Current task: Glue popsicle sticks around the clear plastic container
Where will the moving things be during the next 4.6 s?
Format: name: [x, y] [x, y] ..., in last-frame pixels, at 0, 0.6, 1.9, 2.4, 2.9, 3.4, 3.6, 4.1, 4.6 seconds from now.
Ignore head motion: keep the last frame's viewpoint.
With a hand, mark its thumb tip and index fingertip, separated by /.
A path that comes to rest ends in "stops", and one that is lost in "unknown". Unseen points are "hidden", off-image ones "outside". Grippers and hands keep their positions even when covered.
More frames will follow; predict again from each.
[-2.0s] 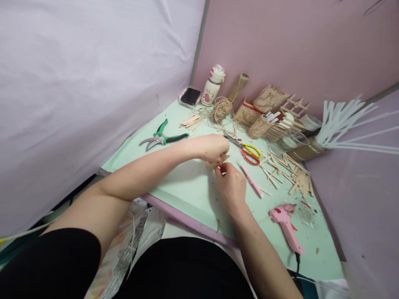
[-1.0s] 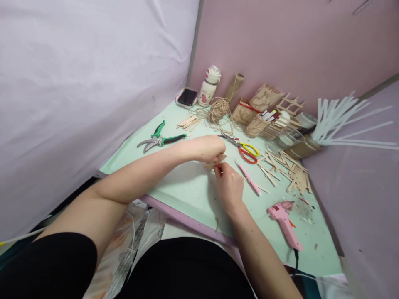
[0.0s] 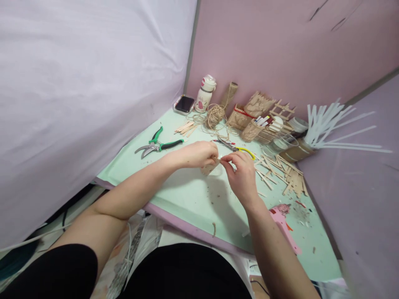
clear plastic container with popsicle sticks glued on: [213, 167] [212, 167] [222, 154] [221, 159] [223, 158] [220, 158] [215, 165] [214, 165] [211, 166]
left hand: [212, 160]/[214, 164] [213, 161]/[214, 163] [220, 149]/[211, 152] [221, 157]/[212, 159] [220, 155]/[212, 157] [214, 156]/[214, 161] [209, 163]/[207, 167] stops
right hand: [222, 158]/[220, 162] [221, 158]/[220, 162] [237, 166]/[235, 165] [233, 169]/[229, 169] [237, 168]/[233, 167] [238, 169]/[236, 169] [235, 167]/[233, 167] [221, 161]/[214, 157] [220, 161]/[211, 158]

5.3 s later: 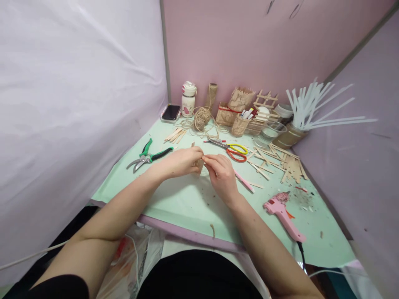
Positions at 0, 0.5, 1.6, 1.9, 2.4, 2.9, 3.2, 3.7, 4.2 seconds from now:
right hand: [207, 162]/[199, 159] [208, 164]/[203, 157] [206, 163]/[202, 162] [207, 163]/[202, 163] [202, 170]/[204, 157] [202, 170]/[204, 163] [204, 168]/[205, 163] [204, 168]/[205, 163] [202, 166]/[204, 166]

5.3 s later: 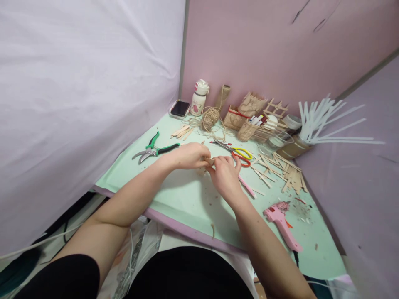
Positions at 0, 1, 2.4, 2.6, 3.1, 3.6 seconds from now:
clear plastic container with popsicle sticks glued on: [207, 168] [208, 160] [213, 152] [213, 153] stops
left hand: [207, 163]/[205, 166] [203, 148]/[203, 144] [211, 168]/[207, 151] stops
right hand: [209, 165]/[209, 165] [218, 166]/[219, 155] [223, 168]/[226, 157] [222, 169]/[226, 157] stops

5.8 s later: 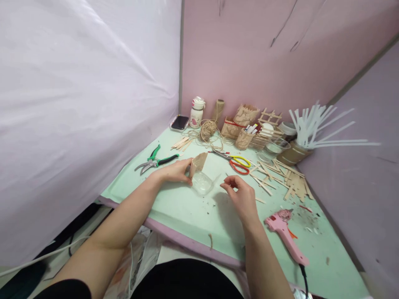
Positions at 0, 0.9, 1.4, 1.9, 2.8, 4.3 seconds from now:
right hand: [223, 183]/[225, 184] [246, 190]/[240, 189] [257, 192]/[250, 187] [264, 198]/[260, 207] [201, 227]/[212, 244] [319, 218]/[312, 214]

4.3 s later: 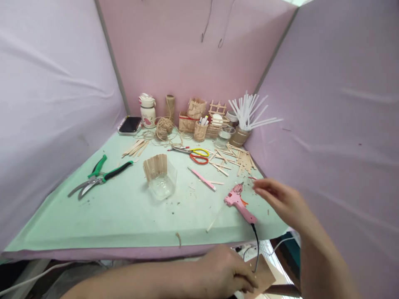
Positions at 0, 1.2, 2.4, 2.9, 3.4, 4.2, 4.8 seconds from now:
wooden popsicle stick: hidden [208, 193] [191, 199] [191, 200] [190, 204] [187, 195] [187, 197]
left hand: [252, 287]/[262, 294] [203, 204]/[205, 195] [191, 199]/[192, 199] [192, 201]/[193, 201] [190, 206]/[192, 203] [176, 191]/[177, 193] [179, 194]/[178, 194]
right hand: [255, 187]/[251, 185] [217, 207]/[219, 215] [196, 202]/[192, 203] [197, 201]/[193, 206] [196, 203]/[191, 206] [257, 216]/[260, 239] [248, 207]/[245, 206]

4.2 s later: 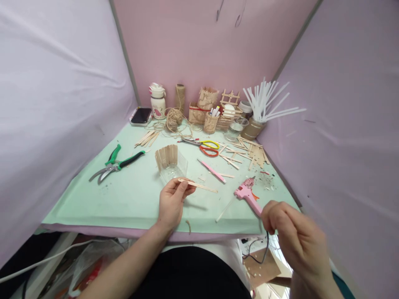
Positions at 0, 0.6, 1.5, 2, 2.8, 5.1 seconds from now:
wooden popsicle stick: [198, 185] [198, 186] [201, 202] [202, 198] [201, 198] [202, 225]
left hand: [187, 180]/[188, 182] [190, 184]/[189, 184] [199, 196]/[202, 194] [202, 201]/[205, 203] [200, 203]/[206, 201] [208, 227]/[210, 221]
right hand: [272, 209]/[274, 232] [260, 200]/[256, 199] [222, 201]/[220, 195] [207, 196]/[201, 197] [203, 197]/[201, 199] unknown

